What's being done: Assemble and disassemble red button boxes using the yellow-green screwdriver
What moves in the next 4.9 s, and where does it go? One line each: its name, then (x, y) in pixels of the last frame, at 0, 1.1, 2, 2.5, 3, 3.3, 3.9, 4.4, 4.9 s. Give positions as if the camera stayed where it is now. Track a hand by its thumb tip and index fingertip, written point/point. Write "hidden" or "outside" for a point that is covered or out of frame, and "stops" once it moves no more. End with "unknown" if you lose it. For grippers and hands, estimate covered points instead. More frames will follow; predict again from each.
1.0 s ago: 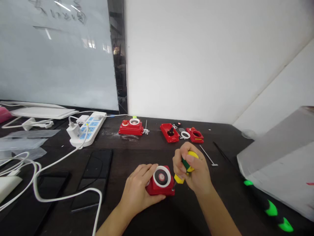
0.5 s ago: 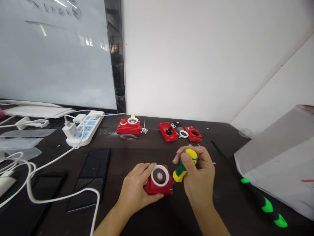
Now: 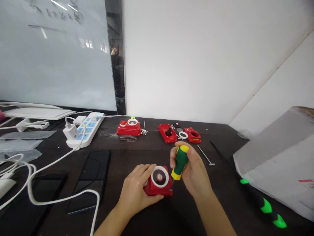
red button box with white ring: (158, 182) (157, 181) (158, 181) (158, 181) (158, 181) (158, 181) (157, 182) (151, 183) (151, 183)
left hand: (158, 194)/(157, 167) (158, 193)/(157, 166) (159, 192)/(157, 166) (158, 192)/(157, 166) (158, 192)/(156, 166) (158, 192)/(156, 166) (163, 201)/(155, 160) (106, 162)/(94, 148) (107, 162)/(97, 145)
right hand: (189, 148)/(178, 145) (187, 162)/(185, 156) (196, 154)/(176, 151) (193, 152)/(182, 146) (192, 150)/(177, 147) (183, 153)/(177, 150) (180, 153)/(180, 152) stops

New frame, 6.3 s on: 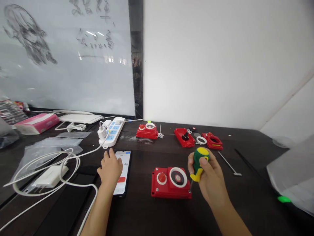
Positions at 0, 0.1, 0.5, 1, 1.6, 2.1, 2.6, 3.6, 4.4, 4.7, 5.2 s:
yellow-green screwdriver: (199, 165) (199, 164) (200, 163) (200, 165) (206, 169) (203, 168) (203, 168) (208, 168) (205, 168) (205, 168) (211, 169)
left hand: (118, 155)/(112, 148) (123, 152)/(118, 145) (188, 209)/(176, 169) (181, 200)/(176, 168) (181, 200)/(175, 169) (181, 200)/(175, 168) (181, 200)/(175, 169) (177, 199)/(169, 169) (176, 197)/(169, 170) stops
right hand: (198, 156)/(199, 153) (199, 156)/(199, 153) (196, 153)/(202, 152) (196, 157)/(202, 154) (207, 158)/(201, 154) (216, 158)/(202, 152) (214, 159)/(209, 155) (217, 161)/(213, 154) (207, 167)/(211, 153) (211, 165)/(203, 155) (221, 165)/(217, 149)

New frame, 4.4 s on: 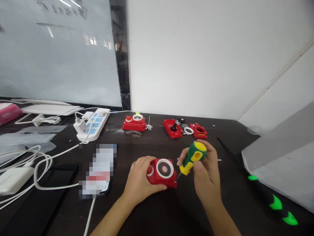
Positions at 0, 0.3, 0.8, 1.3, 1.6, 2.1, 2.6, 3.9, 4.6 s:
yellow-green screwdriver: (191, 159) (192, 159) (197, 159) (199, 161) (198, 163) (194, 158) (194, 160) (201, 163) (195, 160)
right hand: (193, 158)/(199, 144) (198, 155)/(191, 145) (207, 155)/(204, 139) (202, 158)/(205, 136) (191, 159)/(196, 142) (200, 158)/(202, 142) (195, 161)/(199, 137) (197, 161)/(204, 144) (186, 161)/(201, 139)

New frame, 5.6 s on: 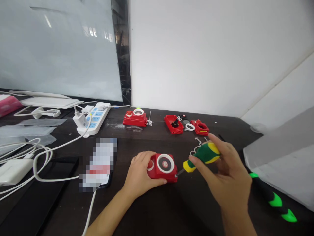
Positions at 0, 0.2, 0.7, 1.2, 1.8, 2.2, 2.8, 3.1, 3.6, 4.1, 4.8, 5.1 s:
yellow-green screwdriver: (200, 157) (203, 156) (199, 153) (205, 153) (219, 142) (212, 141) (213, 140) (219, 140) (203, 146) (199, 145) (185, 136) (183, 138)
left hand: (164, 181)/(157, 156) (164, 180)/(157, 156) (164, 181)/(157, 156) (164, 181)/(157, 156) (164, 180)/(157, 156) (163, 179)/(157, 156) (164, 180)/(157, 156) (163, 180)/(156, 156) (159, 177)/(155, 155) stops
right hand: (193, 157)/(208, 135) (203, 157)/(215, 138) (195, 156)/(209, 135) (202, 156)/(216, 136) (215, 140)/(236, 131) (209, 138)/(227, 135) (207, 138)/(228, 138) (216, 137)/(238, 135) (203, 145)/(218, 133) (197, 146)/(213, 135) (181, 136)/(190, 120) (173, 136)/(180, 123)

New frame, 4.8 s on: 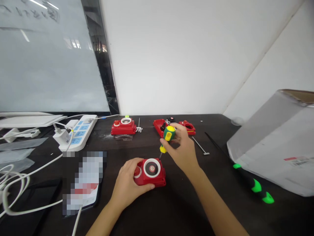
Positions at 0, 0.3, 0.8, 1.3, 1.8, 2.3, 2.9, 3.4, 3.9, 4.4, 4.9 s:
yellow-green screwdriver: (167, 140) (164, 142) (163, 141) (162, 141) (163, 140) (162, 140) (163, 140) (160, 139) (162, 141) (161, 140) (155, 138)
right hand: (163, 140)/(169, 124) (155, 141)/(160, 128) (159, 139)/(159, 125) (159, 141)/(159, 128) (158, 128)/(159, 130) (155, 127)/(158, 132) (154, 129)/(165, 130) (156, 126)/(155, 126) (159, 126)/(160, 131) (157, 123)/(162, 128) (156, 122)/(152, 129)

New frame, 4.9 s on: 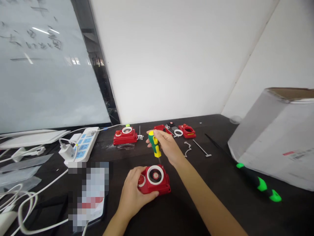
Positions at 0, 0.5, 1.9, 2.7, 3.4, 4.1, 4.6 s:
yellow-green screwdriver: (155, 146) (160, 145) (161, 146) (162, 145) (159, 144) (160, 144) (162, 143)
right hand: (154, 130)/(151, 137) (158, 131)/(160, 136) (156, 138)/(157, 137) (163, 131)/(158, 134) (157, 134)/(155, 136) (154, 138)/(157, 135) (160, 133)/(158, 135)

